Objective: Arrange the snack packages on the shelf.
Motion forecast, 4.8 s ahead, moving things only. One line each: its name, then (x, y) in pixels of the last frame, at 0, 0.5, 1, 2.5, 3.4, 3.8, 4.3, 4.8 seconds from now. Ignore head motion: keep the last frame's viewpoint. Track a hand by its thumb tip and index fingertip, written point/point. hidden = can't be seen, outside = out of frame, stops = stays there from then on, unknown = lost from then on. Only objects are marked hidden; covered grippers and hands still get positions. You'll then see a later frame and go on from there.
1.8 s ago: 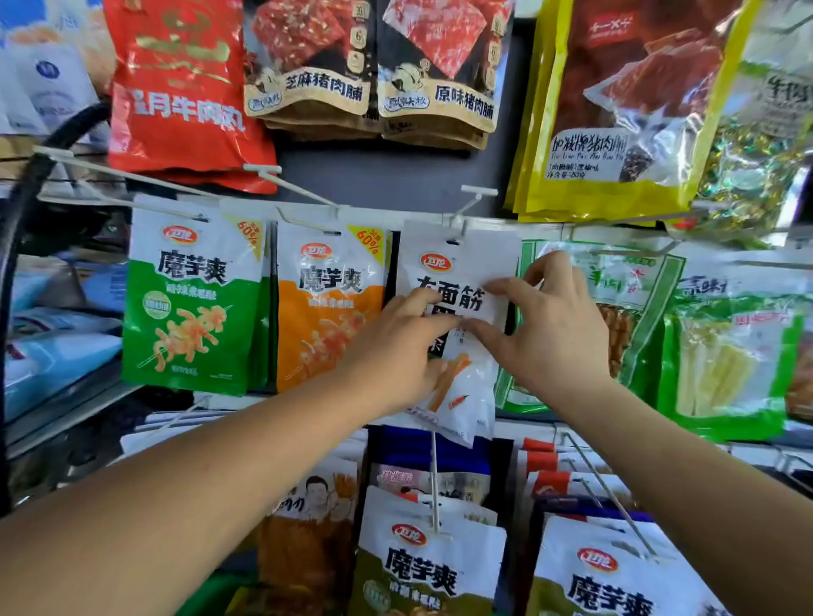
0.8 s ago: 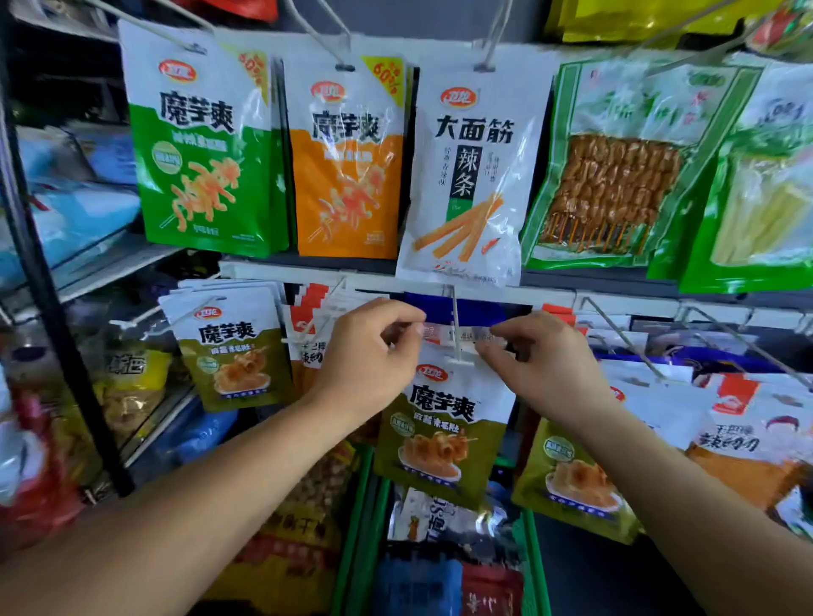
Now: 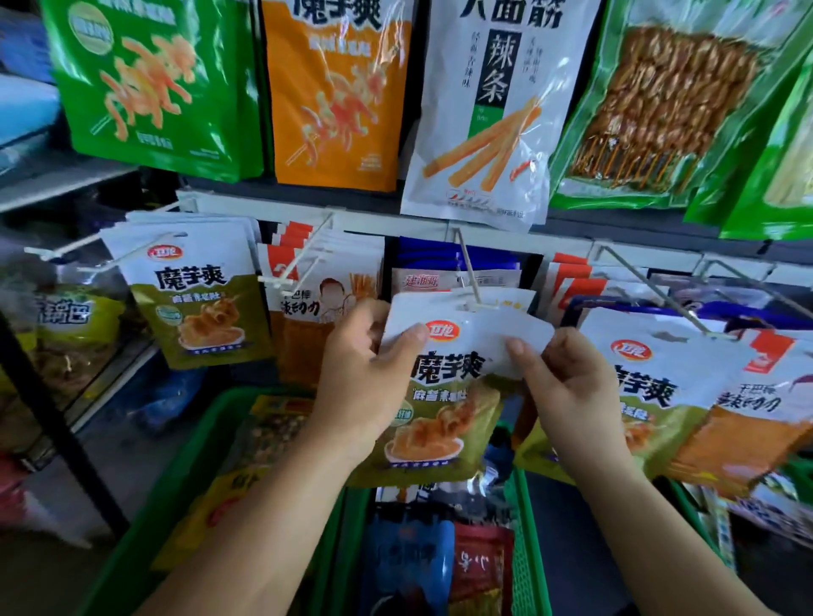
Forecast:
olive and white konjac snack packet: (442, 391) (473, 429) (508, 485) (351, 492) (176, 388) (179, 354) (189, 315) (175, 311)
left hand: (421, 331)/(415, 320) (479, 389)/(477, 352) (536, 410)/(540, 407) (325, 419)/(278, 374) (96, 321)/(40, 283) (80, 318)/(55, 289) (133, 328)/(136, 289) (243, 338)/(241, 317)
right hand: (516, 341)/(535, 373) (659, 356)/(670, 382) (684, 375)/(709, 376) (361, 421)/(355, 422) (131, 294)/(115, 279) (93, 272)/(84, 260) (145, 248)/(142, 241) (273, 339)/(267, 333)

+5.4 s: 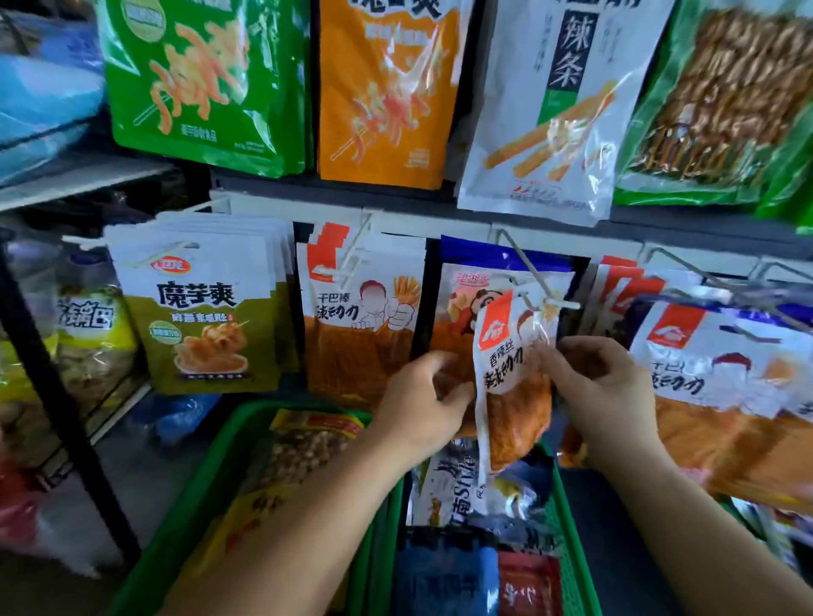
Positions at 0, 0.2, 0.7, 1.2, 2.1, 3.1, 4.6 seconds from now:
white and orange dried stick snack packets: (699, 394) (699, 394) (699, 394) (696, 404) outside outside (311, 440)
white and orange dried stick snack packet: (781, 432) (781, 432) (781, 432) (781, 432) (781, 432) outside (359, 349)
white and orange spicy shreds packet: (511, 375) (507, 377) (517, 356) stops
left hand: (475, 382)/(474, 364) (470, 333)/(468, 344) (554, 391)/(540, 353) (637, 423)/(618, 374) outside outside (313, 358)/(301, 365)
right hand: (543, 342)/(558, 342) (521, 371)/(541, 364) (534, 403)/(527, 377) (765, 384)/(776, 394) outside outside (353, 307)/(351, 307)

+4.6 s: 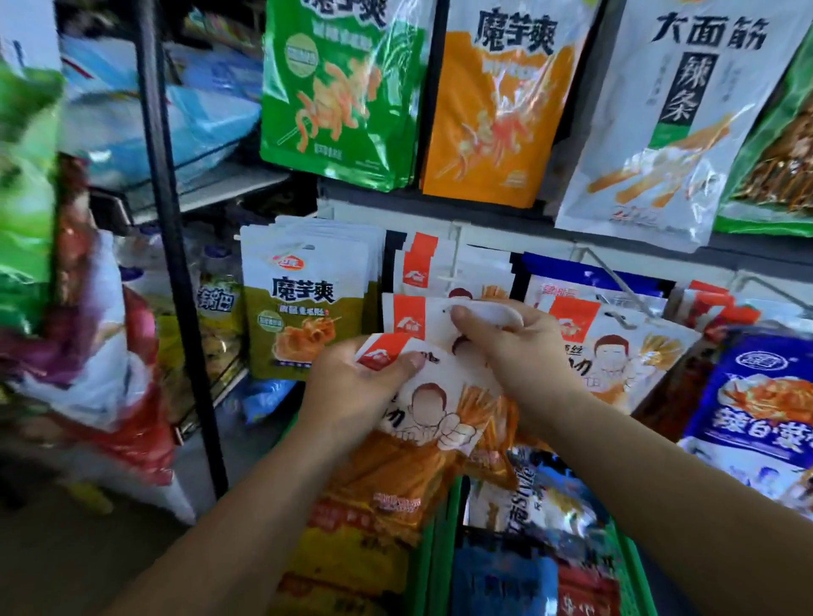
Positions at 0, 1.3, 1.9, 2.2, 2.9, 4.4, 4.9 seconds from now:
white and orange dried stick snack packets: (413, 425) (454, 355) (443, 341) (450, 341) stops
white and orange spicy shreds packet: (610, 362) (610, 362) (610, 362) (610, 362) (606, 397) (651, 480) (562, 419)
orange panda snack packet: (553, 299) (553, 299) (553, 299) (553, 299) (553, 299) (553, 299) (582, 320)
left hand: (420, 354)/(407, 359) (441, 289)/(437, 298) (410, 323)/(390, 313) (442, 346)/(436, 329) (550, 369)/(545, 365) (608, 416)/(610, 414) (535, 352)/(537, 367)
right hand: (459, 312)/(455, 311) (485, 291)/(489, 301) (444, 356)/(440, 324) (516, 354)/(499, 353) (646, 379)/(632, 396) (705, 403)/(667, 431) (629, 322)/(644, 314)

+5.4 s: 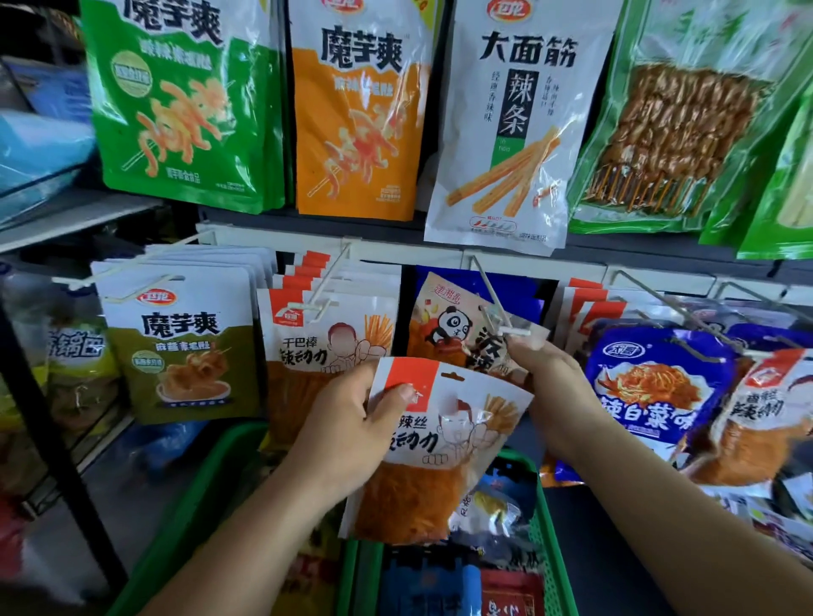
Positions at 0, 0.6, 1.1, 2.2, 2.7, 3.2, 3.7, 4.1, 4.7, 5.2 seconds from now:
white and orange spicy shreds packet: (429, 451) (478, 499) (548, 510) (505, 552) (431, 515) (438, 509) (433, 495) (483, 501) (701, 515) (749, 493)
orange panda snack packet: (467, 340) (540, 553) hidden hidden hidden hidden hidden hidden hidden hidden
blue spicy cabbage snack packet: (648, 396) (648, 396) (620, 401) (517, 419) (470, 395) (484, 385) (466, 358) (477, 371) stops
white and orange spicy shreds packet: (756, 419) (756, 419) (756, 419) (756, 419) (756, 419) (756, 419) (756, 419) (756, 419) (756, 419) (787, 388)
left hand: (407, 385)/(413, 377) (441, 383)/(430, 361) (511, 424)/(516, 411) (476, 437)/(482, 428) (419, 421)/(423, 410) (425, 413)/(426, 401) (430, 409)/(429, 398) (451, 402)/(449, 383) (640, 415)/(660, 414) (693, 412)/(709, 414)
right hand: (509, 344)/(494, 340) (539, 410)/(505, 390) (683, 361)/(718, 360) (565, 382)/(561, 382) (500, 339)/(498, 338) (502, 328)/(509, 331) (483, 362)/(488, 335) (538, 409)/(532, 382) (754, 412)/(732, 418) (797, 377)/outside

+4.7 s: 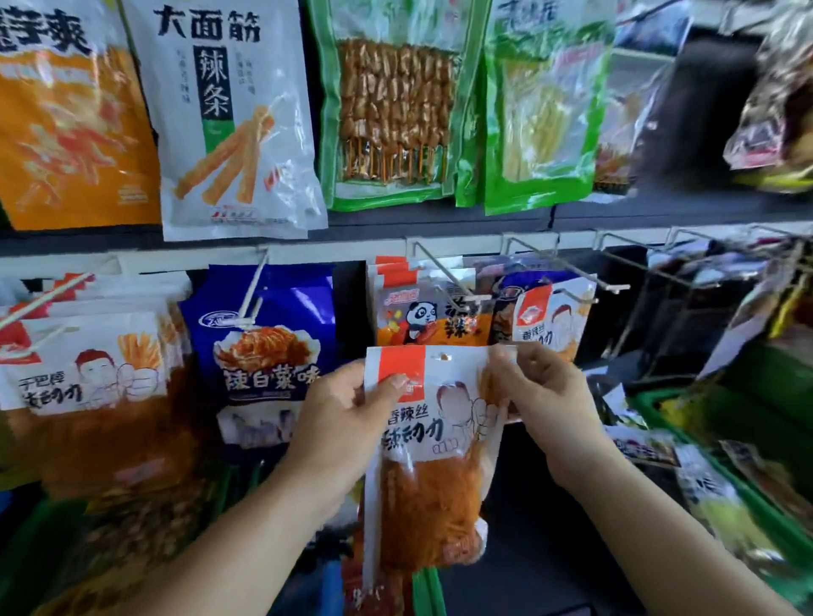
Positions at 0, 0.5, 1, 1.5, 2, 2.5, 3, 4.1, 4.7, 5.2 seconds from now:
white and orange spicy shreds packet: (429, 457) (479, 433) (495, 435) (497, 460) (488, 455) (476, 432) (463, 444) (200, 557) (234, 524) (339, 478)
white and orange spicy shreds packet: (553, 324) (551, 322) (568, 363) (516, 425) (495, 445) hidden hidden hidden hidden hidden
blue spicy cabbage snack packet: (514, 298) (514, 298) (514, 298) (514, 298) (514, 298) (536, 322) (556, 351) (257, 387) (263, 378) (263, 378)
orange panda snack packet: (432, 324) (432, 324) (432, 324) (432, 324) (432, 324) (432, 324) (432, 324) (432, 324) (432, 324) (434, 354)
left hand: (400, 376)/(413, 371) (463, 361)/(476, 360) (471, 364)/(489, 359) (460, 365)/(470, 352) (465, 372)/(459, 352) (448, 360)/(461, 357) (436, 372)/(449, 361) (187, 444)/(203, 440) (212, 418)/(229, 409) (314, 385)/(328, 381)
right hand: (499, 350)/(489, 359) (555, 311)/(572, 317) (594, 313)/(583, 317) (596, 338)/(532, 352) (527, 380)/(515, 376) (551, 304)/(568, 300) (572, 312)/(568, 313) (258, 326)/(267, 334) (354, 333)/(366, 352) (440, 304)/(480, 313)

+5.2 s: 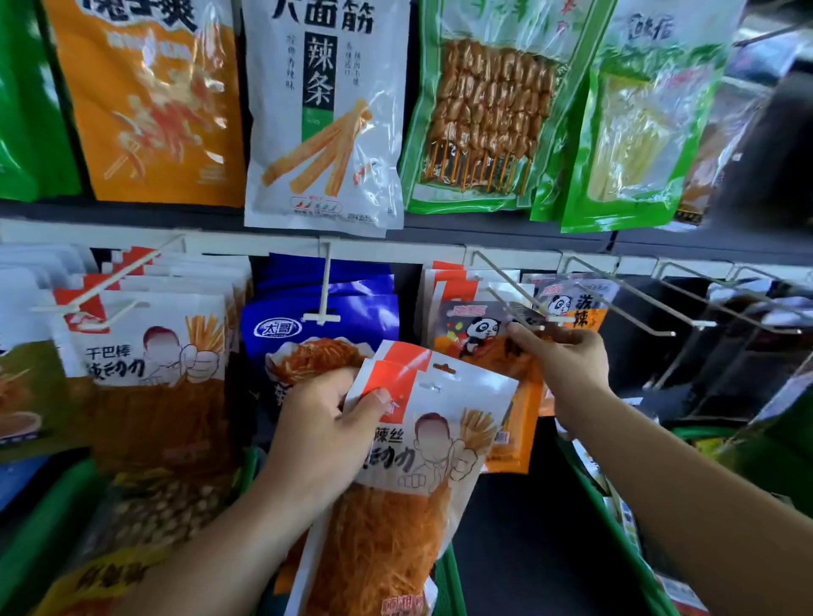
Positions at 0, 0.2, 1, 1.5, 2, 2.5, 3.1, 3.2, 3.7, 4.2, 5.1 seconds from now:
white and orange spicy shreds packet: (400, 489) (409, 483) (498, 498) (545, 482) (546, 478) (522, 478) (512, 492) (521, 495) (501, 453) (526, 407) (522, 410)
orange panda snack packet: hidden hidden hidden hidden hidden hidden hidden (606, 489) (594, 500) (602, 515) (682, 549)
orange panda snack packet: (489, 368) (498, 388) (632, 445) (649, 418) (627, 395) (578, 338) (615, 353) stops
left hand: (379, 389)/(393, 387) (385, 389)/(399, 388) (471, 394)/(485, 392) (519, 390)/(533, 390) (522, 384)/(535, 382) (502, 384)/(516, 384) (493, 387)/(507, 385) (488, 389)/(504, 388) (473, 362)/(488, 358) (512, 327)/(518, 333) (504, 324)/(505, 329)
right hand: (504, 319)/(539, 332) (520, 331)/(549, 334) (663, 347)/(659, 368) (682, 330)/(676, 354) (660, 326)/(694, 350) (617, 311)/(608, 305) (586, 406)/(551, 404) (587, 419)/(556, 422) (613, 405)/(598, 436) (616, 416)/(600, 438) (689, 433)/(687, 473)

